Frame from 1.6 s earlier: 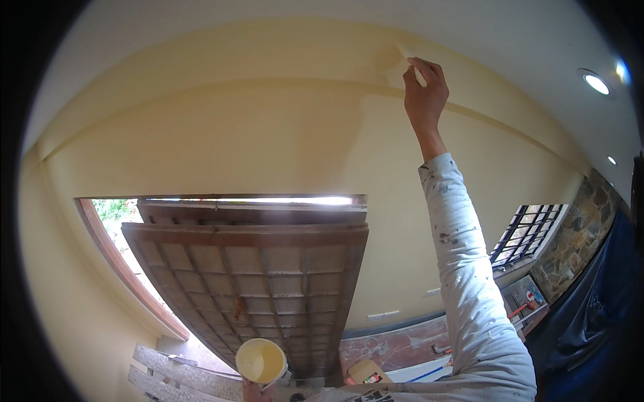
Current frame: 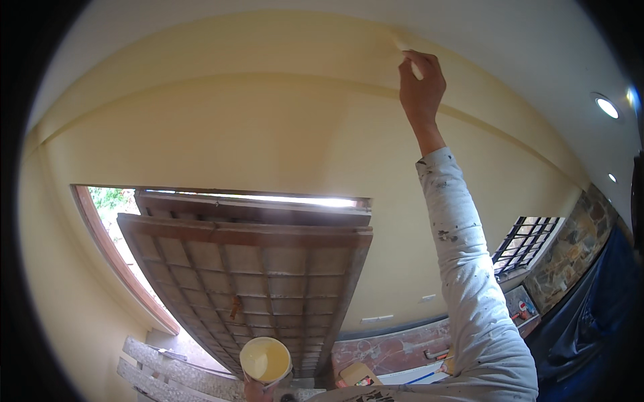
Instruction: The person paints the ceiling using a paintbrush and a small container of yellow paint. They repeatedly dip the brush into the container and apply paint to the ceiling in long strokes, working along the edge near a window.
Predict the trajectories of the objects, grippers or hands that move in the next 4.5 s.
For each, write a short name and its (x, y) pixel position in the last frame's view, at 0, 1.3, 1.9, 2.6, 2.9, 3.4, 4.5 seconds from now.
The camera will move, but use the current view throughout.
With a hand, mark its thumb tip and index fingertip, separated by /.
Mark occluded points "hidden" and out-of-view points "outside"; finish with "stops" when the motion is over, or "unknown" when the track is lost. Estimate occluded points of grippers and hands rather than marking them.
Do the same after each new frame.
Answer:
white-handled paintbrush: (406, 52) (382, 37) (400, 42) (424, 49) (435, 54) (455, 64) (458, 69)
small bucket of yellow paint: (266, 362) (266, 358) (265, 358) (267, 357) (267, 356) (271, 355) (279, 358)
right hand: (406, 59)/(406, 51) (384, 48)/(383, 42) (402, 52)/(400, 46) (426, 59)/(425, 53) (438, 63)/(436, 58) (458, 73)/(457, 67) (454, 76)/(455, 68)

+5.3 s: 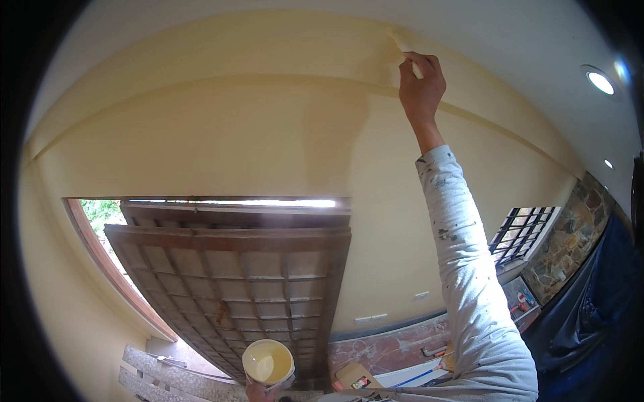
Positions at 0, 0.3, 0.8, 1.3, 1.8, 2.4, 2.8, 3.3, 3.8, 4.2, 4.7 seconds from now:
white-handled paintbrush: (404, 51) (412, 53) (432, 60) (448, 66) (466, 75) (442, 74) (486, 91) (359, 43) (486, 159) (493, 345) (487, 381)
small bucket of yellow paint: (269, 364) (270, 364) (271, 364) (272, 362) (275, 361) (277, 362) (272, 366) (268, 365) (276, 365) (316, 368) (345, 354)
left hand: (266, 379)/(258, 371) (272, 377)/(261, 367) (276, 377)/(262, 365) (280, 376)/(265, 364) (285, 376)/(269, 363) (286, 380)/(270, 363) (283, 381)/(267, 363) (280, 386)/(264, 367) (275, 389)/(265, 367) (290, 378)/(298, 362) (322, 363)/(323, 344)
right hand: (406, 61)/(405, 55) (416, 63)/(414, 57) (436, 69)/(434, 64) (452, 76)/(451, 70) (468, 82)/(468, 77) (444, 80)/(445, 76) (487, 92)/(487, 89) (367, 53)/(370, 47) (496, 166)/(493, 156) (496, 365)/(497, 358) (491, 396)/(490, 391)

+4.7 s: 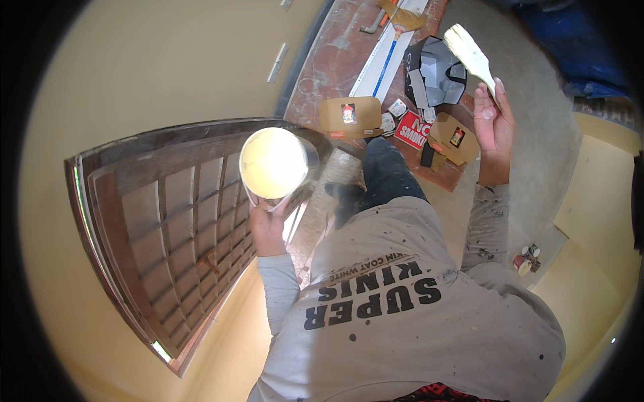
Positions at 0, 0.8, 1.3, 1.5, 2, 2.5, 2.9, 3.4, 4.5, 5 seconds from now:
white-handled paintbrush: (475, 62) (478, 20) outside outside outside outside outside outside (234, 3) outside
small bucket of yellow paint: (277, 164) (250, 162) (271, 172) (272, 160) (257, 138) (248, 116) (249, 105) (251, 105) (235, 6) outside
left hand: (271, 207)/(255, 182) (251, 204)/(234, 184) (275, 208)/(260, 193) (275, 195)/(263, 183) (256, 175)/(245, 162) (244, 149)/(232, 139) (245, 137)/(235, 128) (253, 137)/(236, 129) (258, 17)/(229, 34) (268, 4)/(239, 23)
right hand: (498, 89)/(491, 78) (507, 36)/(497, 30) (489, 9)/(479, 6) outside outside outside outside outside outside/(232, 1) outside/(236, 2)

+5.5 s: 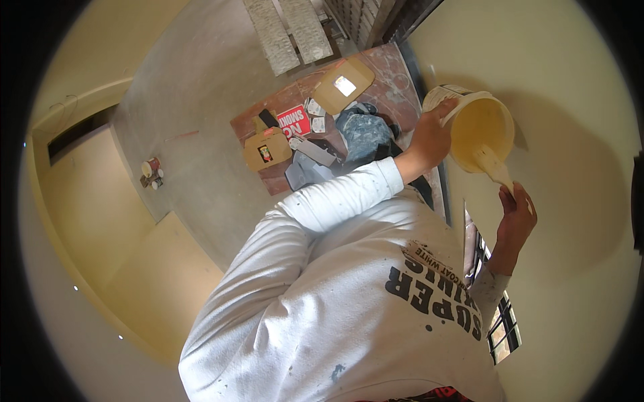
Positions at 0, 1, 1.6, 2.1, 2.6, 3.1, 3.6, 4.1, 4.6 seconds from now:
white-handled paintbrush: (498, 172) (497, 206) (516, 246) hidden hidden hidden hidden hidden hidden
small bucket of yellow paint: (475, 129) (499, 153) (496, 131) (501, 133) (502, 131) (504, 127) (497, 130) (502, 139) (505, 149)
left hand: (457, 126)/(456, 101) (466, 138)/(486, 111) (463, 111)/(488, 94) (471, 112)/(495, 100) (468, 111)/(493, 98) (465, 102)/(493, 93) (463, 107)/(490, 96) (470, 115)/(496, 103) (474, 125)/(500, 112)
right hand: (519, 184)/(515, 182) (505, 230)/(508, 222) (508, 273)/(510, 267) unknown

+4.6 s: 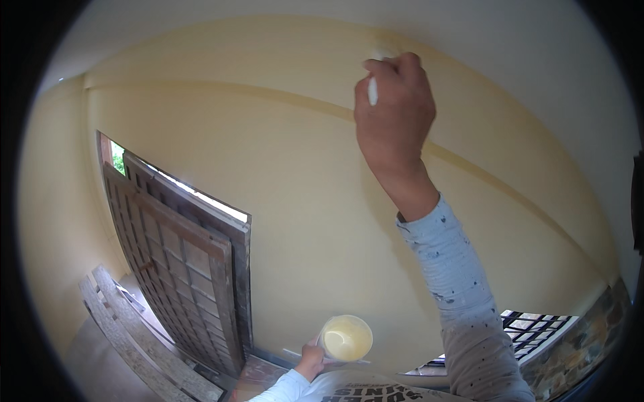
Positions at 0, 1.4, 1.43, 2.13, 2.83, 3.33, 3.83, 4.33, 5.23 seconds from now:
white-handled paintbrush: (378, 61) (388, 65) (389, 65) (468, 99) (390, 74) (422, 80) (366, 64) (394, 64) (447, 85)
small bucket of yellow paint: (346, 339) (353, 345) (353, 345) (354, 344) (354, 345) (353, 345) (357, 346) stops
left hand: (323, 351)/(325, 332) (330, 356)/(333, 337) (331, 356)/(333, 337) (330, 354)/(332, 335) (330, 356)/(334, 338) (330, 354)/(335, 336) (332, 356)/(337, 338) stops
right hand: (370, 83)/(369, 73) (378, 85)/(379, 75) (380, 84)/(380, 74) (463, 113)/(463, 100) (388, 94)/(383, 79) (415, 99)/(415, 86) (361, 85)/(356, 74) (385, 85)/(385, 74) (433, 101)/(438, 91)

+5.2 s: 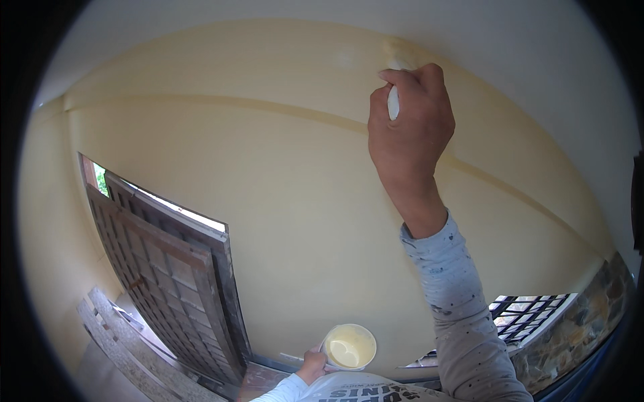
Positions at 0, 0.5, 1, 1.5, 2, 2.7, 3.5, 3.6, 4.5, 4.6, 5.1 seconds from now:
white-handled paintbrush: (395, 71) (465, 105) (475, 117) (344, 69) (530, 158) (466, 112) (413, 86) (416, 84) (427, 86) (383, 83) (397, 73)
right hand: (382, 90)/(386, 79) (457, 121)/(458, 110) (477, 129)/(482, 119) (336, 90)/(341, 77) (526, 169)/(532, 161) (457, 127)/(460, 114) (409, 107)/(409, 92) (407, 105)/(407, 93) (415, 107)/(415, 94) (379, 100)/(376, 86) (385, 93)/(388, 80)

